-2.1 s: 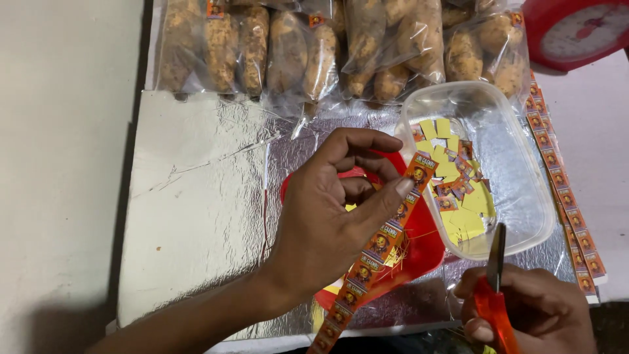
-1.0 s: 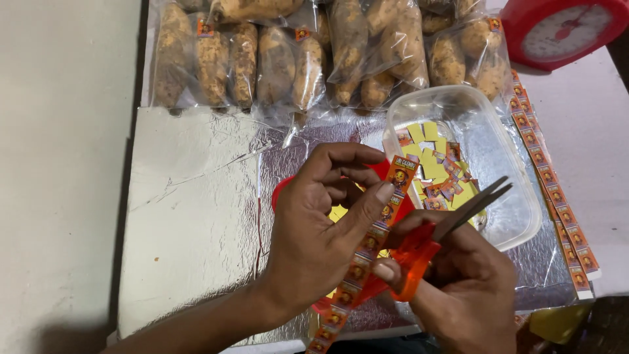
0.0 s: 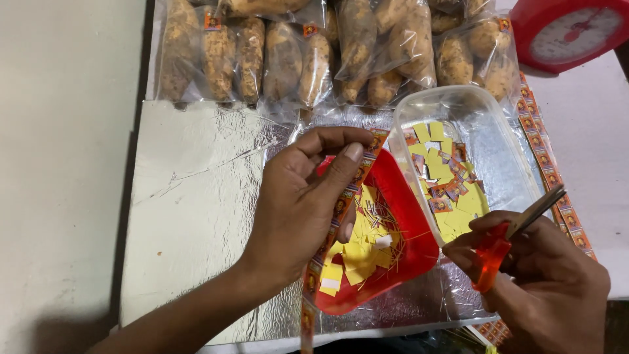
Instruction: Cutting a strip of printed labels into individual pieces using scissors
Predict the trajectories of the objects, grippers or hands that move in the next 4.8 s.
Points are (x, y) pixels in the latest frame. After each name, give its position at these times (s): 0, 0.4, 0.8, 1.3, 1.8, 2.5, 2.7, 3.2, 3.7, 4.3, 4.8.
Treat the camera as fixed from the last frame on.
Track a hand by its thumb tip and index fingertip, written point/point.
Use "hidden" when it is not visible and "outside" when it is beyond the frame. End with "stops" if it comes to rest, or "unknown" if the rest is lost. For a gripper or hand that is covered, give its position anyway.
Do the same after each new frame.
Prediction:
orange printed label strip: (324, 246) (327, 244) (353, 229) (437, 245) (454, 231) (400, 243) (468, 187) (394, 217) (385, 199) (381, 237) (381, 242)
red-handled scissors: (506, 236) (550, 248) (573, 247) (545, 222) (534, 214) outside (619, 251) (591, 211) (583, 219) (525, 306) (490, 288)
clear plastic tub of cut labels: (466, 169) (466, 169) (466, 169) (466, 169) (466, 169) (466, 169) (466, 169) (471, 173) (466, 189) (464, 182) (464, 182)
left hand: (360, 152)/(371, 142) (382, 167)/(382, 148) (389, 160)/(396, 152) (452, 221)/(471, 194) (478, 240)/(476, 199) (504, 204)/(555, 188) (467, 194)/(504, 201) (485, 212)/(517, 211) (466, 194)/(496, 187) (479, 225)/(515, 213) (477, 221)/(513, 217)
right hand: (456, 263)/(475, 229) (497, 264)/(509, 241) (517, 264)/(530, 241) (483, 253)/(500, 217) (472, 237)/(497, 207) (562, 259)/(580, 232) (555, 264)/(569, 243) (546, 220)/(568, 206) (537, 231)/(557, 216) (538, 338)/(494, 301) (488, 320)/(465, 284)

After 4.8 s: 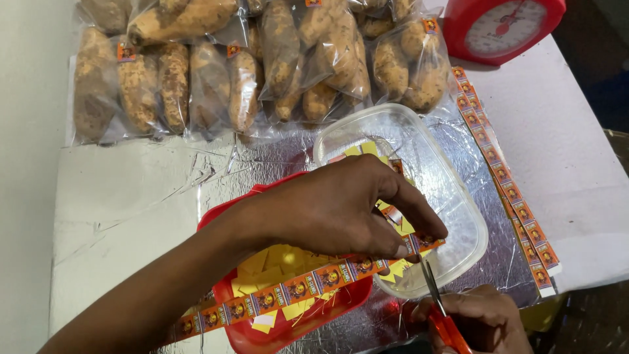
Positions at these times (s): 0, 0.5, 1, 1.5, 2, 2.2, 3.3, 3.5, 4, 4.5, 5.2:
orange printed label strip: (307, 285) (309, 289) (308, 293) (308, 294) (317, 294) (318, 297) (319, 300) stops
left hand: (405, 251)/(442, 242) (404, 242)/(447, 234) (401, 246)/(447, 240) (406, 245)/(448, 238) (412, 248)/(454, 237) (415, 252)/(453, 241) (418, 257)/(456, 245) (419, 259)/(456, 245) (420, 258)/(456, 247) (412, 255)/(455, 249) (416, 259)/(459, 253)
right hand: (439, 349)/(418, 307) (431, 345)/(423, 297) (424, 339)/(411, 304) stops

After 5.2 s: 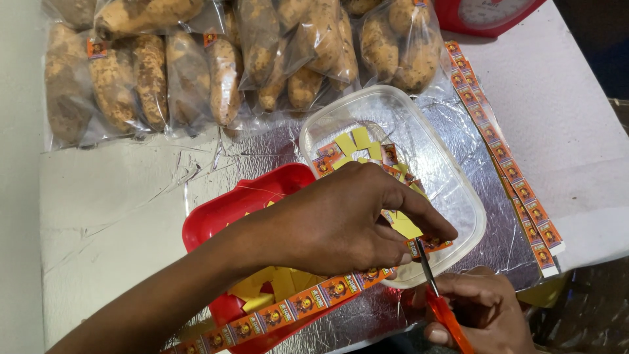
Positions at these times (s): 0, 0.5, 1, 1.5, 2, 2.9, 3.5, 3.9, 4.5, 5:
orange printed label strip: (307, 302) (308, 301) (309, 302) (297, 299) (301, 295) (222, 336) (269, 312) (266, 312) (262, 308) (265, 317)
red-handled scissors: (435, 295) (436, 294) (436, 294) (447, 294) (447, 290) (432, 305) (383, 323) (379, 322) (375, 325) (374, 323)
left hand: (406, 250)/(452, 241) (408, 250)/(450, 238) (409, 254)/(453, 241) (403, 253)/(439, 227) (391, 235)/(440, 191) (327, 259)/(335, 218) (319, 283)/(330, 234) (316, 276)/(324, 221) (309, 274)/(319, 210) (315, 280)/(329, 219)
right hand: (422, 330)/(409, 303) (422, 329)/(409, 304) (419, 327)/(408, 306) (436, 325)/(415, 303) (436, 327)/(422, 306) (413, 340)/(409, 309) outside/(361, 322) outside/(363, 330) outside/(356, 327) outside/(366, 326)

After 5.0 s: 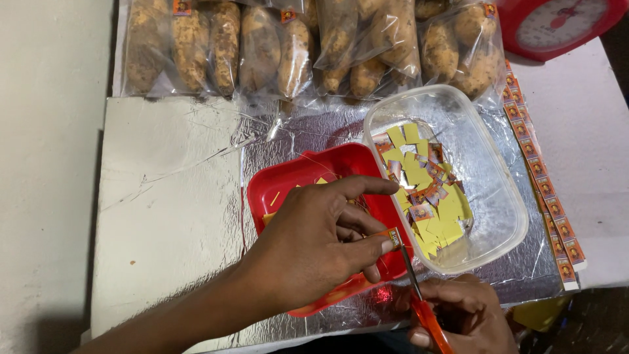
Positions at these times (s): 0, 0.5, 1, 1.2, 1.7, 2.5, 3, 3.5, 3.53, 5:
orange printed label strip: (334, 273) (336, 275) (337, 274) (337, 274) (337, 278) (344, 282) (344, 281) (387, 253) (387, 253) (339, 275)
left hand: (390, 244)/(401, 194) (390, 246)/(402, 197) (391, 244)/(403, 196) (391, 246)/(404, 200) (394, 252)/(406, 202) (388, 256)/(408, 202) (390, 256)/(409, 200) (390, 261)/(412, 198) (390, 261)/(412, 198) (391, 246)/(386, 226)

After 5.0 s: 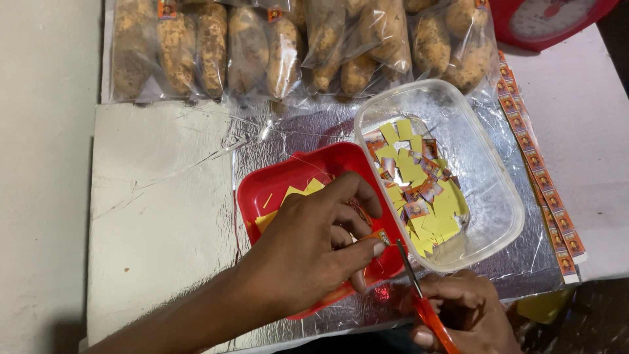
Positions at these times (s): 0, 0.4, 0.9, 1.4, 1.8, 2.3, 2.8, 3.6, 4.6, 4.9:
orange printed label strip: (329, 277) (280, 306) (341, 277) (375, 263) (401, 263) (371, 267) (369, 270) (370, 271) (384, 273) (383, 274)
red-handled scissors: (421, 298) (431, 296) (448, 309) (509, 313) (512, 291) (491, 287) (481, 285) stops
left hand: (381, 247)/(376, 226) (389, 240)/(396, 235) (386, 241)/(412, 207) (426, 214)/(456, 192) (499, 231)/(528, 211) (468, 226)/(504, 220) (468, 229)/(502, 222) (463, 230)/(501, 224) (467, 234)/(508, 225) (468, 238)/(510, 232)
right hand: (408, 329)/(407, 312) (422, 333)/(406, 307) (448, 344)/(425, 322) (510, 345)/(474, 323) (517, 326)/(483, 305) (487, 320)/(462, 291) (475, 319)/(472, 281) (473, 317)/(468, 281) (472, 312)/(458, 293) (474, 315)/(463, 292)

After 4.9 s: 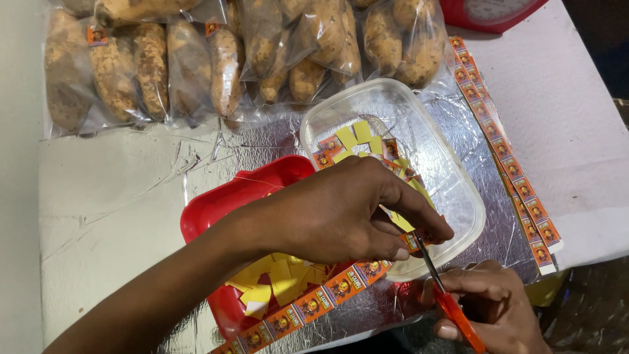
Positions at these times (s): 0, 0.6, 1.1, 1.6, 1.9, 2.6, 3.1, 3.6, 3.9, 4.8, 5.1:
orange printed label strip: (320, 299) (320, 299) (321, 303) (322, 302) (323, 304) (314, 307) (312, 298) (261, 312) (205, 334) (214, 339) (214, 339)
red-handled scissors: (442, 293) (439, 292) (443, 293) (442, 293) (442, 292) (449, 295) (453, 291) (439, 294) (433, 317) (378, 316) (378, 316)
left hand: (407, 253)/(449, 243) (403, 251)/(447, 244) (407, 255)/(449, 245) (406, 256)/(450, 246) (404, 258)/(452, 249) (406, 256)/(445, 228) (409, 247)/(435, 208) (340, 260)/(354, 217) (317, 260)/(331, 218) (314, 274)/(332, 220) (313, 275)/(333, 222)
right hand: (432, 326)/(423, 301) (426, 325)/(416, 303) (435, 326)/(430, 291) (430, 325)/(419, 302) (431, 326)/(419, 301) (438, 326)/(433, 311) (449, 329)/(436, 311) (426, 328)/(425, 302) (413, 351)/(408, 319) (367, 352)/(361, 319) (367, 351)/(360, 320)

